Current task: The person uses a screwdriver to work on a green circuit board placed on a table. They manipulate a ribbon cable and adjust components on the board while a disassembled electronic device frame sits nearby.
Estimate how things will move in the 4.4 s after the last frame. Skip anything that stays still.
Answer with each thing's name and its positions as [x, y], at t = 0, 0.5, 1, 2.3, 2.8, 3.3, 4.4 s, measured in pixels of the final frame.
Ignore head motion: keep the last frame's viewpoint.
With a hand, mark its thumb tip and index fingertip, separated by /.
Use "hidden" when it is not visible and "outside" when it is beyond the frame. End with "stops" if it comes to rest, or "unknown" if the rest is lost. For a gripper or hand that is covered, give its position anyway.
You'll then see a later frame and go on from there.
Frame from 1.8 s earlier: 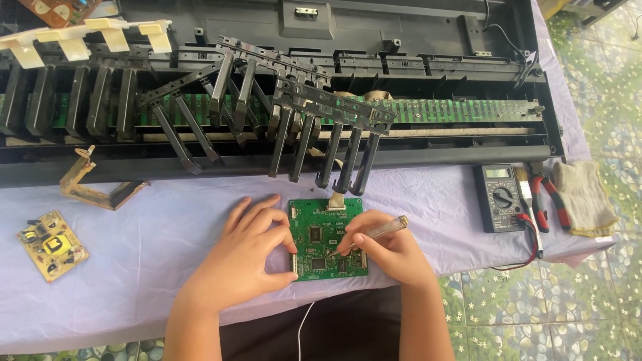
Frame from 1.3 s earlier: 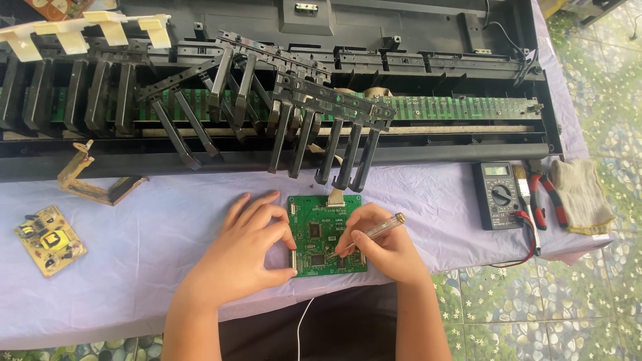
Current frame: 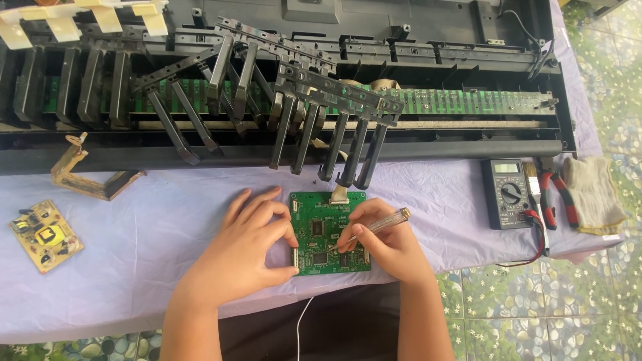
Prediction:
clear-handled screwdriver: [373, 230] [378, 223] [384, 230] [402, 226] [402, 225] [401, 225] [406, 223]
right hand: [355, 230]/[354, 218] [359, 225]/[361, 213] [371, 236]/[363, 227] [390, 231]/[387, 215] [390, 227]/[390, 220] [388, 227]/[387, 222] [397, 223]/[393, 218]

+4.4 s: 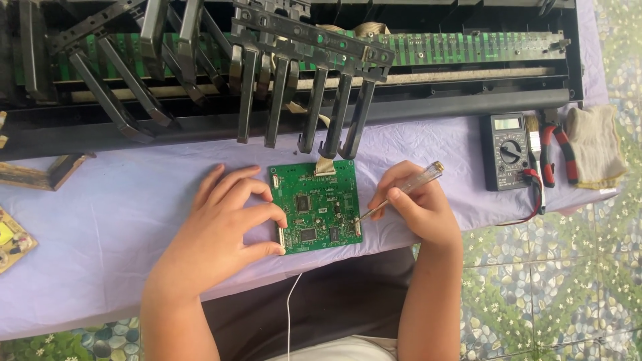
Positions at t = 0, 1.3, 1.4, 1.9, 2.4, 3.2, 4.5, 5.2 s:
clear-handled screwdriver: [400, 193] [394, 198] [399, 198] [394, 199] [338, 215] [334, 211] [346, 248] [330, 251]
square green circuit board with ribbon cable: [315, 207] [315, 206] [314, 207] [316, 208] [314, 204] [313, 210] [306, 205] [299, 208]
left hand: [282, 254]/[278, 232] [282, 251]/[277, 231] [281, 251]/[278, 232] [283, 253]/[277, 235] [279, 249]/[280, 225] [287, 260]/[275, 234] [265, 257]/[263, 227] [259, 258]/[256, 229]
right hand: [389, 193]/[386, 187] [377, 203]/[376, 191] [383, 202]/[384, 189] [374, 201]/[378, 193] [318, 220]/[306, 205] [313, 211]/[308, 202] [327, 242]/[319, 234] [311, 250]/[300, 244]

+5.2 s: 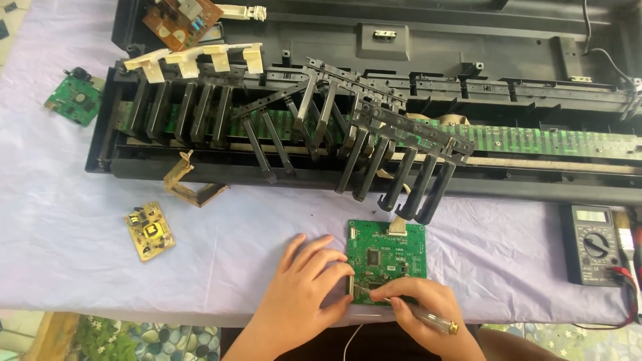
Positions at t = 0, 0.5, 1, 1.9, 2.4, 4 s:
clear-handled screwdriver: [410, 310] [420, 283] [406, 268] [408, 304] [395, 317] [460, 286]
square green circuit board with ribbon cable: [387, 263] [387, 263] [387, 263] [386, 261] [388, 260] [371, 256]
left hand: [346, 301]/[349, 273] [347, 299]/[350, 274] [347, 299]/[350, 276] [348, 299]/[349, 272] [348, 300]/[351, 271] [333, 275]/[336, 270]
right hand: [392, 304]/[383, 296] [405, 272]/[403, 263] [386, 260]/[380, 251] [388, 296]/[377, 293] [379, 319]/[366, 304] [470, 269]/[431, 266]

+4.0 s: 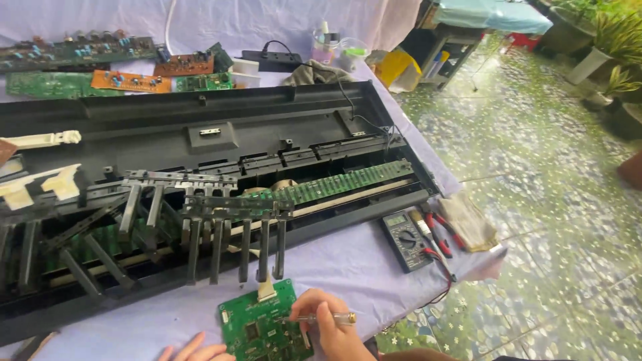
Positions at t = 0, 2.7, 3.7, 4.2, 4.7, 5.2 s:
clear-handled screwdriver: [321, 319] [317, 289] hidden hidden [263, 322] [266, 324]
square green circuit board with ribbon cable: [265, 326] [256, 336] [258, 321] [252, 322] [254, 320] [252, 327]
left hand: outside/[232, 360] outside [214, 354]/outside [218, 356]/outside [211, 357]/outside outside
right hand: [321, 301]/[297, 312] [337, 295]/[314, 277] unknown

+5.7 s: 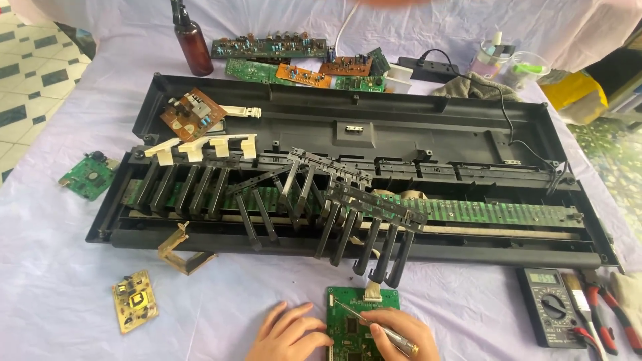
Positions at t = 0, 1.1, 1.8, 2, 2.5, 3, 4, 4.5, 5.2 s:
clear-handled screwdriver: [380, 329] [355, 330] [383, 318] [382, 307] [382, 300] [379, 292] [383, 287] [384, 286] [402, 278]
square green circuit board with ribbon cable: [364, 326] [358, 322] [359, 321] [359, 322] [359, 324] [362, 324] [364, 353] [364, 353] [355, 349]
left hand: [322, 347]/[327, 346] [306, 326]/[312, 338] [329, 305]/[330, 291] [328, 299]/[329, 287] [342, 295]/[340, 287] [334, 287]/[330, 283] [335, 282]/[332, 279] [333, 279]/[331, 280] [354, 321]/[336, 306]
right hand: [372, 329]/[364, 321] [366, 324]/[362, 325] [381, 317]/[369, 317] [377, 308]/[369, 305] [386, 312]/[364, 317] [378, 300]/[364, 304] [378, 282]/[372, 296] [379, 281]/[372, 294] [396, 271]/[393, 289]

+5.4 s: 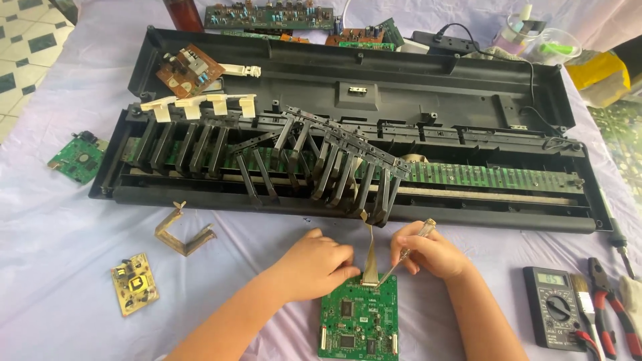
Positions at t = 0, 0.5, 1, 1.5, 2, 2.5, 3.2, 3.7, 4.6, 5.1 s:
clear-handled screwdriver: [408, 251] [413, 245] [411, 250] [409, 246] [412, 244] [414, 244] [395, 270] [412, 267] [403, 270] [397, 268]
square green circuit board with ribbon cable: [359, 314] [360, 314] [355, 294] [353, 295] [354, 293] [364, 287] stops
left hand: [354, 272]/[342, 271] [360, 277]/[340, 276] [352, 243]/[339, 258] [377, 280]/[356, 252] [366, 253]/[357, 256] [361, 246]/[358, 246] [362, 247]/[358, 248] [361, 249]/[358, 246] [349, 248]/[347, 252] [348, 246]/[347, 252]
right hand: [402, 240]/[398, 260] [415, 218]/[403, 253] [416, 216]/[398, 257] [407, 218]/[394, 255] [409, 221]/[400, 255] [411, 225]/[406, 256] [388, 280]/[376, 278] [398, 259]/[402, 283] [391, 273]/[389, 274] [382, 269]/[385, 272]

